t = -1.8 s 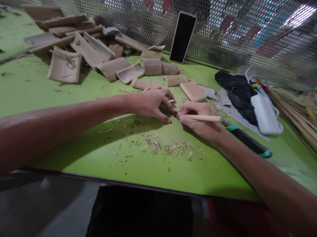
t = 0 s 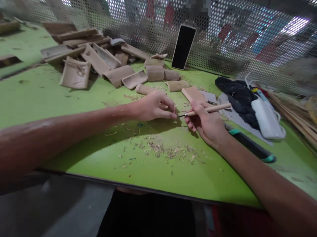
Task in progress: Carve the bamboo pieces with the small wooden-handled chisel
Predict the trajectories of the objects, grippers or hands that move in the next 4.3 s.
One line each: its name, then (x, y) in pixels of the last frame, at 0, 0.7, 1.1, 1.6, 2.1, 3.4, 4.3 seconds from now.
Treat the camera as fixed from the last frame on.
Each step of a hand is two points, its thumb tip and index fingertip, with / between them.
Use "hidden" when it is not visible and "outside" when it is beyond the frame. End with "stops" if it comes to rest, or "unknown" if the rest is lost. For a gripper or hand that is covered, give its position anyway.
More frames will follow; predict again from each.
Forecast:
small wooden-handled chisel: (205, 111) (202, 119) (202, 120) (205, 119) (214, 113) (203, 120) (202, 120)
thin bamboo sliver: (176, 115) (177, 109) (179, 112) (180, 114) (183, 113) (181, 114) (179, 114)
left hand: (179, 118)/(175, 120) (180, 113)/(176, 118) (179, 119)/(175, 122) (181, 117)/(174, 121) (179, 115)/(173, 119) (177, 118)/(176, 120) (173, 122)/(173, 123)
right hand: (189, 100)/(191, 113) (181, 109)/(177, 109) (179, 112)/(179, 113) (181, 111)/(182, 112) (200, 101)/(198, 103) (185, 107)/(183, 111) (179, 111)/(179, 115)

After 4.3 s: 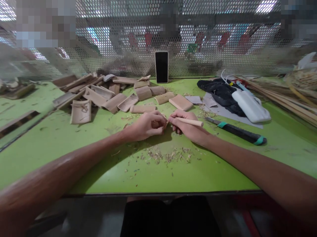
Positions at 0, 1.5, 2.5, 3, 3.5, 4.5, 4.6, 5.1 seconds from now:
small wooden-handled chisel: (187, 121) (193, 117) (195, 116) (197, 110) (193, 113) (185, 119) (186, 120) (187, 121)
thin bamboo sliver: (167, 122) (168, 120) (170, 118) (169, 121) (169, 131) (171, 140) stops
left hand: (164, 130)/(165, 130) (168, 123)/(167, 126) (167, 123)/(166, 126) (167, 122)/(166, 123) (169, 132)/(168, 133) (168, 131)/(169, 133) (168, 132)/(170, 134) (163, 125)/(165, 128)
right hand: (167, 119)/(168, 122) (171, 114)/(169, 118) (176, 110)/(176, 114) (185, 107)/(184, 105) (175, 113)/(171, 114) (170, 132)/(173, 130) (171, 132)/(173, 131) (171, 130)/(177, 132)

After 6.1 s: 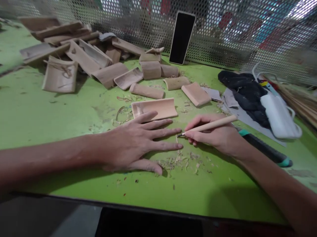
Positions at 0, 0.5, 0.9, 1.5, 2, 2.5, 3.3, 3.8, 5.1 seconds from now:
small wooden-handled chisel: (209, 126) (210, 129) (211, 131) (212, 131) (212, 131) (211, 132) (212, 136) (211, 132) (211, 132)
left hand: (164, 175)/(187, 147) (163, 171)/(185, 150) (163, 169)/(183, 149) (163, 169)/(186, 150) (164, 170)/(186, 150) (162, 172)/(184, 151) (163, 167)/(181, 148) stops
right hand: (185, 135)/(186, 134) (184, 135)/(188, 137) (186, 136)/(189, 138) (184, 136)/(188, 137) (183, 139)/(191, 140) (185, 139)/(192, 141) (187, 141)/(197, 142) (184, 137)/(192, 140) (186, 139)/(193, 139)

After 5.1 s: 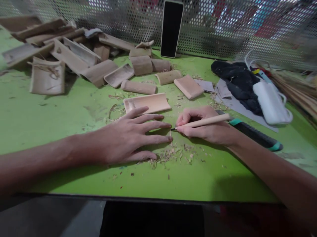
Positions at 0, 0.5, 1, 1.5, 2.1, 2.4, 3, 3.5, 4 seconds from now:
right hand: (178, 131)/(185, 131) (181, 129)/(181, 128) (176, 126)/(175, 127) (174, 127)/(179, 130) (176, 128)/(177, 130) (177, 127)/(178, 128) (177, 130)/(178, 129) stops

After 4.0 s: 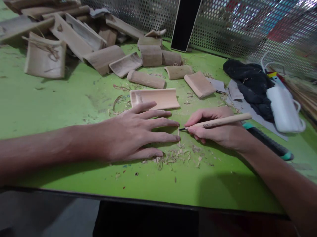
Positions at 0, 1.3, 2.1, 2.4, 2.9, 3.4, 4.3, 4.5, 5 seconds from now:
small wooden-handled chisel: (216, 122) (216, 86) (197, 100) (201, 99) (201, 101) (201, 103) (202, 106) (203, 104) (200, 120)
thin bamboo sliver: (178, 134) (179, 134) (177, 134) (177, 134) (177, 134) (178, 134) (180, 139) stops
left hand: (164, 155)/(181, 141) (164, 156)/(183, 141) (164, 155)/(183, 142) (164, 155)/(183, 141) (163, 154)/(182, 142) (162, 154)/(181, 142) (172, 132)/(181, 124) (177, 119)/(178, 113) (175, 126)/(178, 131)
right hand: (187, 130)/(189, 131) (184, 101)/(182, 90) (186, 86)/(186, 101) (187, 89)/(192, 99) (185, 96)/(190, 104) (181, 98)/(186, 110) (192, 93)/(191, 117) (191, 91)/(187, 114) (190, 118)/(189, 131)

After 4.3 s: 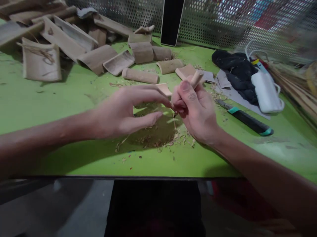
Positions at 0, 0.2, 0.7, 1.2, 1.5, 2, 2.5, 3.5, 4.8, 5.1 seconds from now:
small wooden-handled chisel: (189, 91) (190, 89) (188, 103) (188, 108) (196, 100) (198, 104) (186, 100) (200, 105) (196, 108) (199, 106)
thin bamboo sliver: (175, 123) (175, 123) (176, 125) (176, 125) (177, 123) (177, 123) (177, 122) (178, 122) (176, 125) (177, 133)
left hand: (168, 116)/(175, 110) (171, 106)/(171, 101) (170, 113)/(173, 119) (163, 115)/(172, 121) (162, 115)/(172, 120) (164, 118)/(175, 120) (166, 120)/(170, 122) (163, 117)/(174, 119) (171, 116)/(173, 119) (170, 121)/(176, 121)
right hand: (180, 81)/(182, 102) (179, 79)/(179, 100) (179, 100)/(182, 114) (176, 108)/(182, 120) (185, 92)/(189, 118) (187, 88)/(191, 120) (166, 82)/(179, 112) (190, 90)/(193, 116) (216, 69)/(205, 103) (218, 69)/(208, 100)

